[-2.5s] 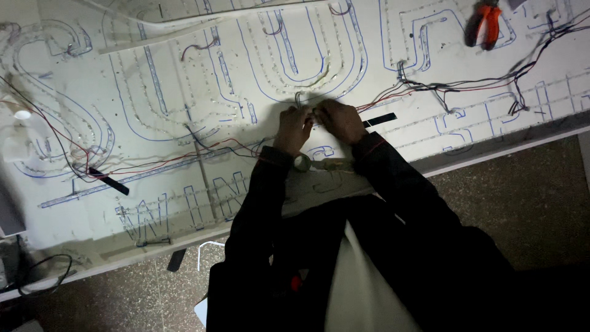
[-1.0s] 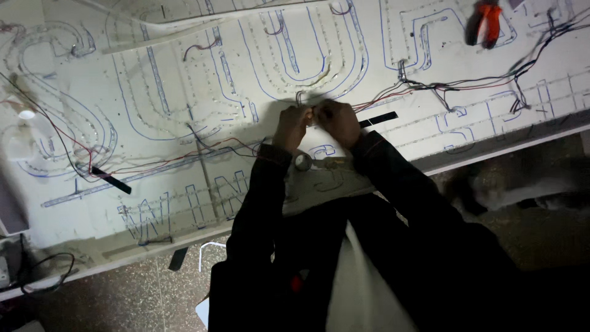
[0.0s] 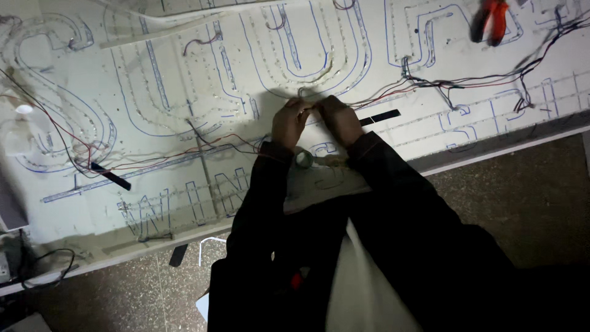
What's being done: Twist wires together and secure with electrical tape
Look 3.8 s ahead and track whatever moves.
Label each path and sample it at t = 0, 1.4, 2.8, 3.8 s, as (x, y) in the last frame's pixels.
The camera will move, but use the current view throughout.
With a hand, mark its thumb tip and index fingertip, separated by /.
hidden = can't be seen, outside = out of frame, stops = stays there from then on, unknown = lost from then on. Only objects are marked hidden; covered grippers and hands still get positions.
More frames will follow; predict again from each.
black electrical tape strip: (365, 122) (365, 122) (346, 122) (352, 115)
left hand: (310, 111)/(312, 105) (267, 112)/(269, 109) (338, 134)/(339, 128) (343, 130)/(341, 116)
right hand: (320, 105)/(322, 105) (388, 112)/(392, 104) (344, 136)/(345, 128) (342, 123)/(341, 126)

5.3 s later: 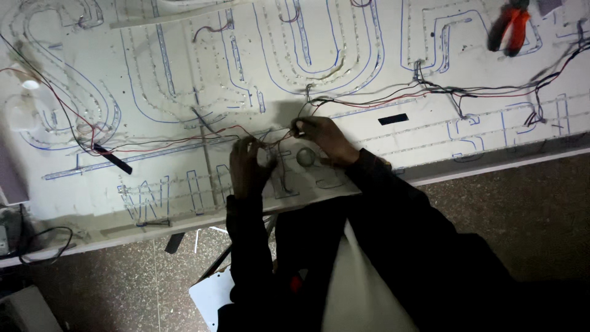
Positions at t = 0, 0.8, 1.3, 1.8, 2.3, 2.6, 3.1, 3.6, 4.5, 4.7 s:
red and black wire bundle: (288, 134) (279, 145) (276, 142) (276, 143) (275, 143) (274, 144) (274, 145) (274, 145) (271, 150) (269, 149)
black electrical tape strip: (298, 127) (300, 149) (276, 146) (267, 148) (268, 149) (273, 150) (277, 153) (271, 156) (270, 153) (270, 151)
right hand: (293, 132)/(286, 120) (285, 149)/(288, 148) (267, 154)/(267, 147) (267, 154)/(264, 147) (265, 153)/(263, 149) (266, 153)/(265, 149) (265, 156)/(269, 150) (269, 157)/(271, 160) (273, 159)/(271, 157) (270, 150)/(268, 149)

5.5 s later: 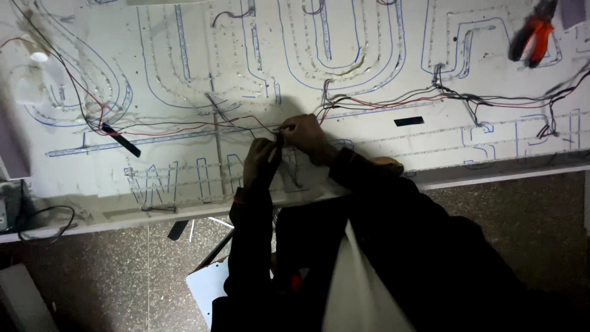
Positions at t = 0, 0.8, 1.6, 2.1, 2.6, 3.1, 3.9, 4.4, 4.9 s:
right hand: (274, 130)/(278, 129) (279, 126)/(277, 130) (274, 143)/(273, 124) (279, 142)/(284, 143) (391, 157)/(402, 147) (330, 108)/(337, 81) (281, 143)/(293, 148) (287, 128)/(288, 130) (286, 124)/(292, 128)

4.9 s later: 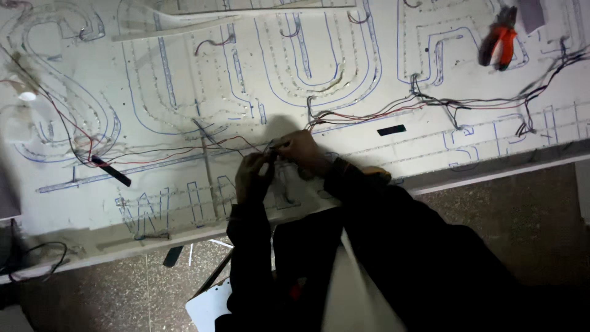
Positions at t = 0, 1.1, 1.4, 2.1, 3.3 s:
right hand: (273, 143)/(279, 146) (306, 140)/(310, 145) (297, 147)/(296, 135) (267, 163)/(269, 164) (274, 150)/(278, 152)

